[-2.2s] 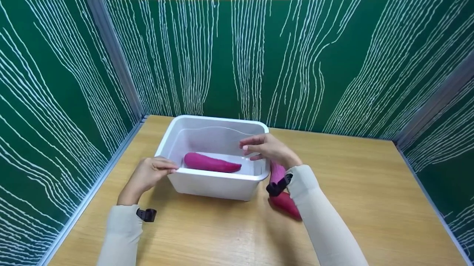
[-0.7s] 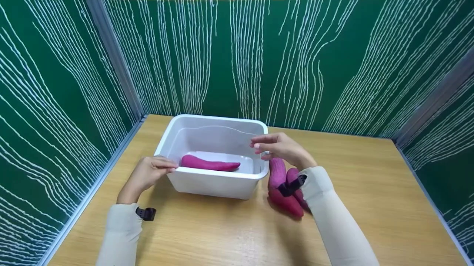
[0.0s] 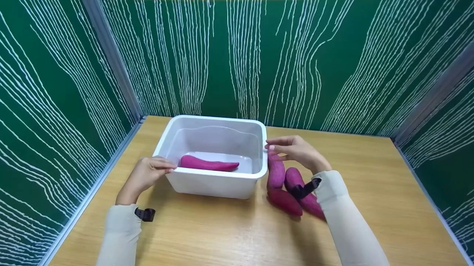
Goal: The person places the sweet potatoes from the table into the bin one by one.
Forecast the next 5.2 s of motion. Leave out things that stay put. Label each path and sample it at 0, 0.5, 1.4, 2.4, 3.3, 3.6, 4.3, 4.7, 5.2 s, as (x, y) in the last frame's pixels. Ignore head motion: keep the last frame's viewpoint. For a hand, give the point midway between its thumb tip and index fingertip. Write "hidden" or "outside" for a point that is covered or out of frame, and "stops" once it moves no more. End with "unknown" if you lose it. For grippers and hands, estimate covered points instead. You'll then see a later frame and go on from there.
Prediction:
right hand: (277, 144) (287, 148) (304, 161) (314, 174) (315, 187) (315, 190) stops

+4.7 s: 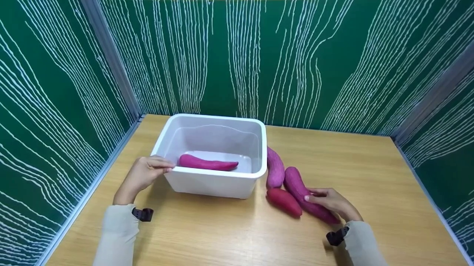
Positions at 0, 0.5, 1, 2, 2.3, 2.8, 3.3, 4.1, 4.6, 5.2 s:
long curved purple sweet potato: (304, 197) (305, 197) (305, 197) (305, 197) (306, 195) (306, 192) (306, 188) (304, 182) (304, 176) (301, 169)
right hand: (315, 191) (315, 192) (315, 193) (315, 191) (316, 189) (316, 186) (316, 182) (316, 177) (317, 170) (315, 164)

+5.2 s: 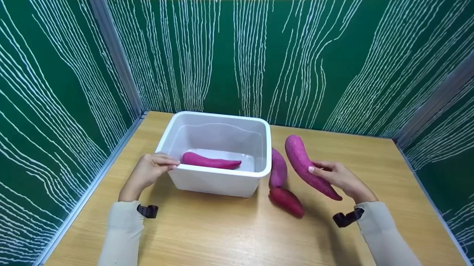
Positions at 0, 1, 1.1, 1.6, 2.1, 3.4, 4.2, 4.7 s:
long curved purple sweet potato: (305, 169) (299, 156) (298, 156) (292, 151) (286, 144) (260, 132) (246, 130) (240, 128)
right hand: (319, 165) (313, 153) (312, 152) (305, 147) (298, 140) (272, 128) (257, 126) (251, 124)

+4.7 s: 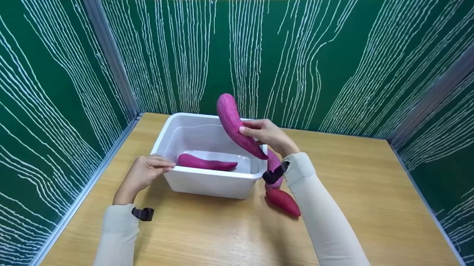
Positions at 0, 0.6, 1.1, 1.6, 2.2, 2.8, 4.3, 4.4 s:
long curved purple sweet potato: (236, 129) (234, 129) (235, 131) (233, 133) (217, 165) stops
right hand: (247, 125) (245, 126) (246, 126) (244, 129) (246, 131) (249, 133) (274, 137) (276, 139)

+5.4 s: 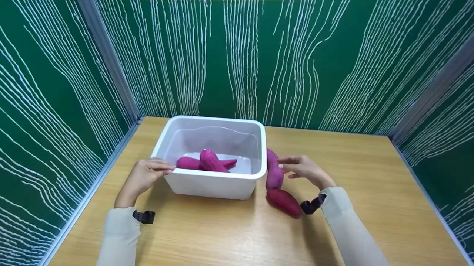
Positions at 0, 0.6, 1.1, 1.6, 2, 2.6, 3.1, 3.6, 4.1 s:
right hand: (288, 162) (293, 176) (294, 183) (294, 189) (294, 194) (293, 196) stops

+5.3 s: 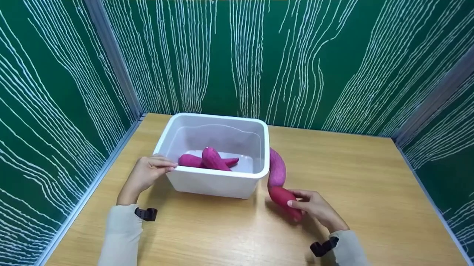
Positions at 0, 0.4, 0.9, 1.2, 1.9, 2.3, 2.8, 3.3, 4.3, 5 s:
short red sweet potato: (286, 202) (286, 197) (290, 192) (292, 187) (293, 180) (293, 176) (292, 171) (288, 164) (275, 149) (265, 141)
right hand: (297, 195) (298, 190) (303, 185) (305, 181) (305, 174) (306, 170) (305, 165) (300, 158) (286, 143) (276, 136)

